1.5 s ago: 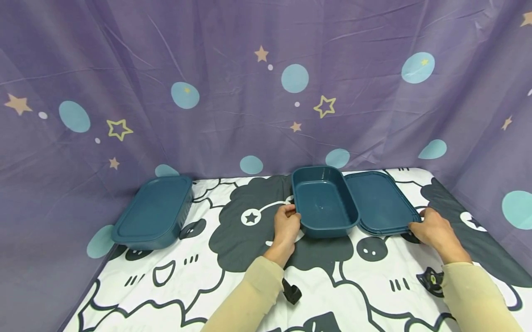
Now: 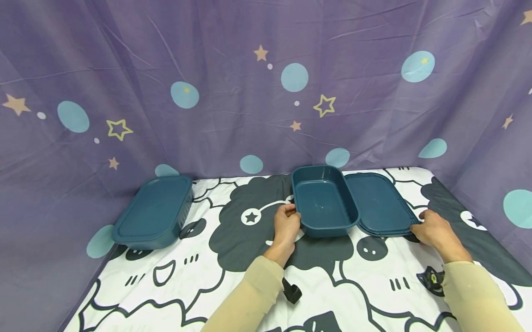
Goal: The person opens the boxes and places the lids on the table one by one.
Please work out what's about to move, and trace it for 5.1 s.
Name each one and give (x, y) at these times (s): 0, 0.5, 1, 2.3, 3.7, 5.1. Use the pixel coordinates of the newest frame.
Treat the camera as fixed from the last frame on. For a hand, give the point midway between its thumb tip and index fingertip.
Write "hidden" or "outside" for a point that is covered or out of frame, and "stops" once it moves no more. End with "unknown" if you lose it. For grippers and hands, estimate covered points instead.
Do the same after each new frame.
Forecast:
left hand: (291, 210) (291, 211) (291, 210) (272, 203) (235, 205) (203, 213)
right hand: (416, 223) (415, 223) (410, 220) (366, 197) (303, 189) (263, 197)

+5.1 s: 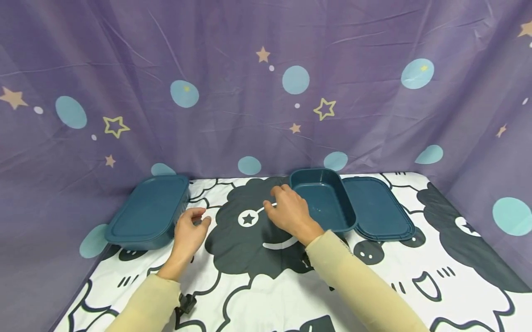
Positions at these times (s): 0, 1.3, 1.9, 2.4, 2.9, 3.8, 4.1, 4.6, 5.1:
left hand: (200, 213) (166, 218) (143, 216) (132, 215) (128, 213) (113, 217) (108, 219) (103, 225) (104, 228)
right hand: (262, 199) (231, 209) (217, 209) (209, 210) (197, 214) (177, 221) (169, 222) (166, 223) (164, 227)

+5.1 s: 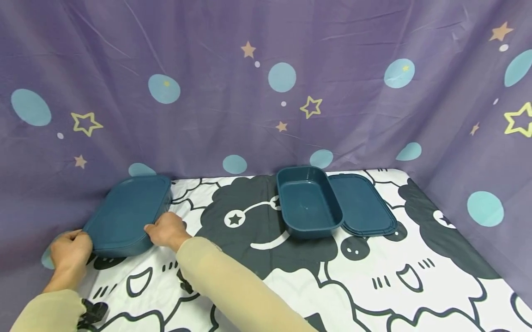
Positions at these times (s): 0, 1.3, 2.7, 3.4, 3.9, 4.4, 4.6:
teal plastic box with lid: (130, 215) (135, 215) (145, 213) (151, 213) (155, 212) (159, 212) (160, 212)
left hand: (75, 235) (84, 233) (96, 231) (102, 230) (107, 228) stops
right hand: (145, 232) (150, 231) (164, 226) (169, 227) (174, 225) (177, 226) (179, 226)

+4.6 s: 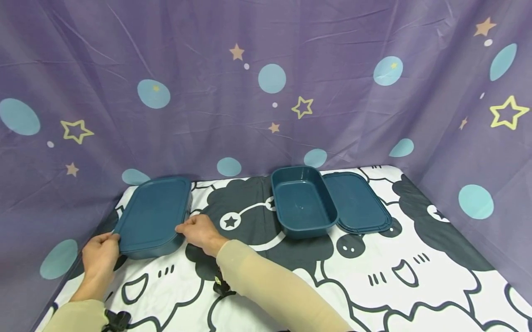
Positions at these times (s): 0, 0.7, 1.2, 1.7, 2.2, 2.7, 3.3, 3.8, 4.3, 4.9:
teal plastic box with lid: (155, 217) (160, 216) (162, 216) (165, 215) (167, 214) (170, 215) (173, 214) (175, 213) (179, 213) (183, 213)
left hand: (104, 234) (111, 233) (114, 233) (119, 232) (123, 231) (127, 231) (129, 230) (132, 229) unknown
right hand: (173, 230) (178, 231) (181, 229) (185, 228) (187, 227) (191, 227) (194, 225) (197, 225) (200, 225) (204, 225)

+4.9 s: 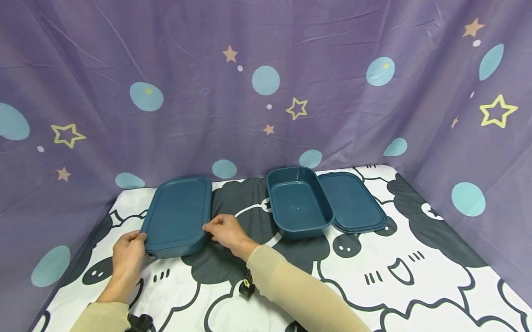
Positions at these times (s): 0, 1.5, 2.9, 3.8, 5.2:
teal plastic box with lid: (178, 216) (189, 215) (203, 212) (208, 212) (215, 212)
left hand: (134, 232) (148, 229) (163, 227) (171, 226) (179, 225)
right hand: (199, 228) (211, 226) (225, 224) (230, 224) (239, 224)

